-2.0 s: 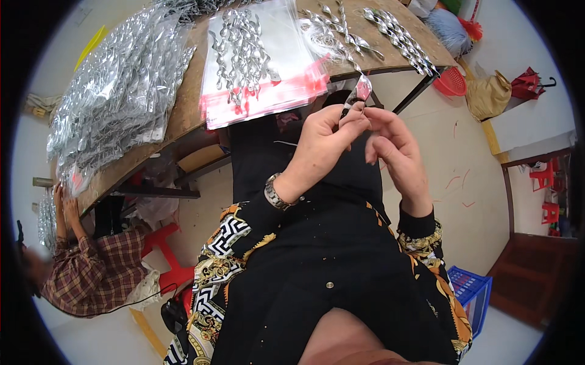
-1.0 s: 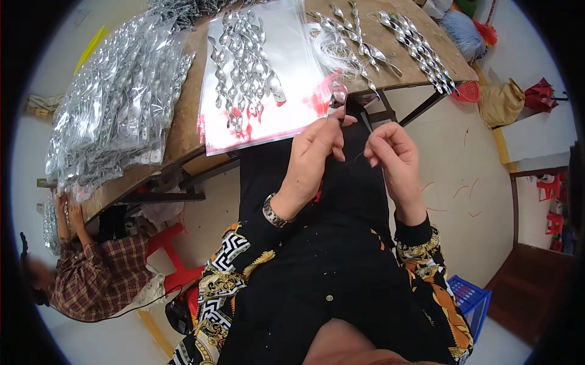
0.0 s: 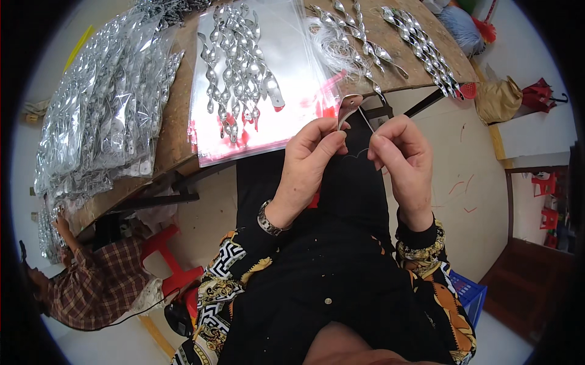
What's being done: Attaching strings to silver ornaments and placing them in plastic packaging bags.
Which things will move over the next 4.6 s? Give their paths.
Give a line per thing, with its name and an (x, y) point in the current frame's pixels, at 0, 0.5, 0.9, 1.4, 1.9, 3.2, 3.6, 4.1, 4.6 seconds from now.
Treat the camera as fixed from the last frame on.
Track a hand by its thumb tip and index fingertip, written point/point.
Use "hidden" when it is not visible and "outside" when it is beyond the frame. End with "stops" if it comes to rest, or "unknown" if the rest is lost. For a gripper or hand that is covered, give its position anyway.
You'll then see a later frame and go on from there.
twisted silver ornament: (346, 112) (351, 117) (354, 119) (369, 133) (371, 146) (336, 134) (331, 132) (325, 147) (334, 152)
thin white string: (369, 128) (371, 130) (371, 132) (370, 148) (366, 159) hidden (335, 127) (344, 147) (363, 144)
left hand: (338, 135)/(345, 125) (344, 141)/(347, 129) (346, 145)/(349, 132) (357, 159)/(357, 143) (356, 159)/(361, 142) (332, 124)/(331, 125) (313, 111)/(315, 115) (233, 91)/(251, 92) (272, 93)/(285, 90)
right hand: (378, 139)/(378, 143) (378, 140)/(378, 144) (378, 139)/(377, 144) (381, 136)/(381, 131) (384, 147)/(381, 143) (349, 130)/(345, 126) (353, 132)/(344, 118) (400, 171)/(397, 170) (419, 154)/(420, 147)

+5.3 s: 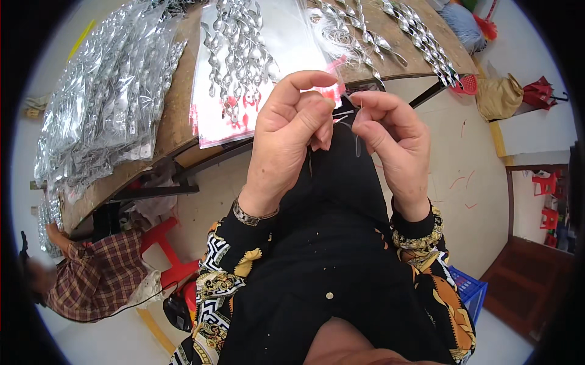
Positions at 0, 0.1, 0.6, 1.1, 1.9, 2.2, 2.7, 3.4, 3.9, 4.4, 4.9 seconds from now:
twisted silver ornament: (339, 120) (339, 121) hidden hidden (341, 193) (342, 193) (343, 194) (342, 197) (342, 199) (343, 198) (344, 194)
thin white string: (356, 135) (348, 139) (350, 140) (350, 147) (347, 160) (347, 160) (348, 161) (348, 162) (345, 162) (348, 160) (359, 153)
left hand: (326, 99)/(332, 79) (331, 104)/(334, 82) (337, 115)/(341, 90) (340, 122)/(346, 119) (339, 118)/(345, 117) (343, 121)/(348, 118) (347, 123)/(353, 119) (346, 124)/(353, 121) (344, 128)/(347, 125) (346, 131)/(347, 128) (348, 120)/(365, 122)
right hand: (359, 125)/(355, 100) (359, 125)/(354, 99) (358, 125)/(355, 117) (367, 119)/(361, 110) (351, 132)/(347, 101) (351, 132)/(350, 101) (351, 133)/(349, 104) (356, 134)/(353, 108) (367, 124)/(356, 114) (369, 122)/(364, 125) (383, 111)/(382, 112)

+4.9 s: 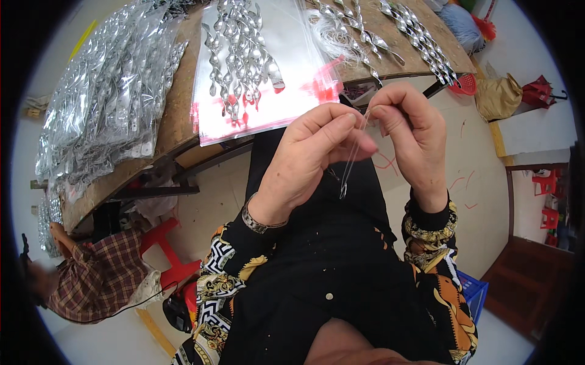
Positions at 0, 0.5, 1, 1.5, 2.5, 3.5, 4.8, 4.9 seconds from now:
twisted silver ornament: (342, 189) (327, 170) (328, 171) (329, 173) (331, 175) hidden hidden hidden
thin white string: (356, 148) (361, 118) (367, 119) (367, 122) (367, 126) (361, 118) (361, 123) (362, 125)
left hand: (344, 116)/(362, 118) (346, 122)/(353, 117) (351, 127)/(356, 127) (352, 126)/(359, 124) (355, 128)/(361, 126) (349, 120)/(354, 120) (352, 126)/(361, 133) (354, 128)/(363, 136)
right hand: (379, 107)/(378, 107) (379, 112)/(372, 116) (386, 111)/(373, 101) (384, 114)/(380, 114) (378, 129)/(380, 121) (372, 130)/(372, 130) (373, 122)/(369, 122) (374, 123)/(369, 122)

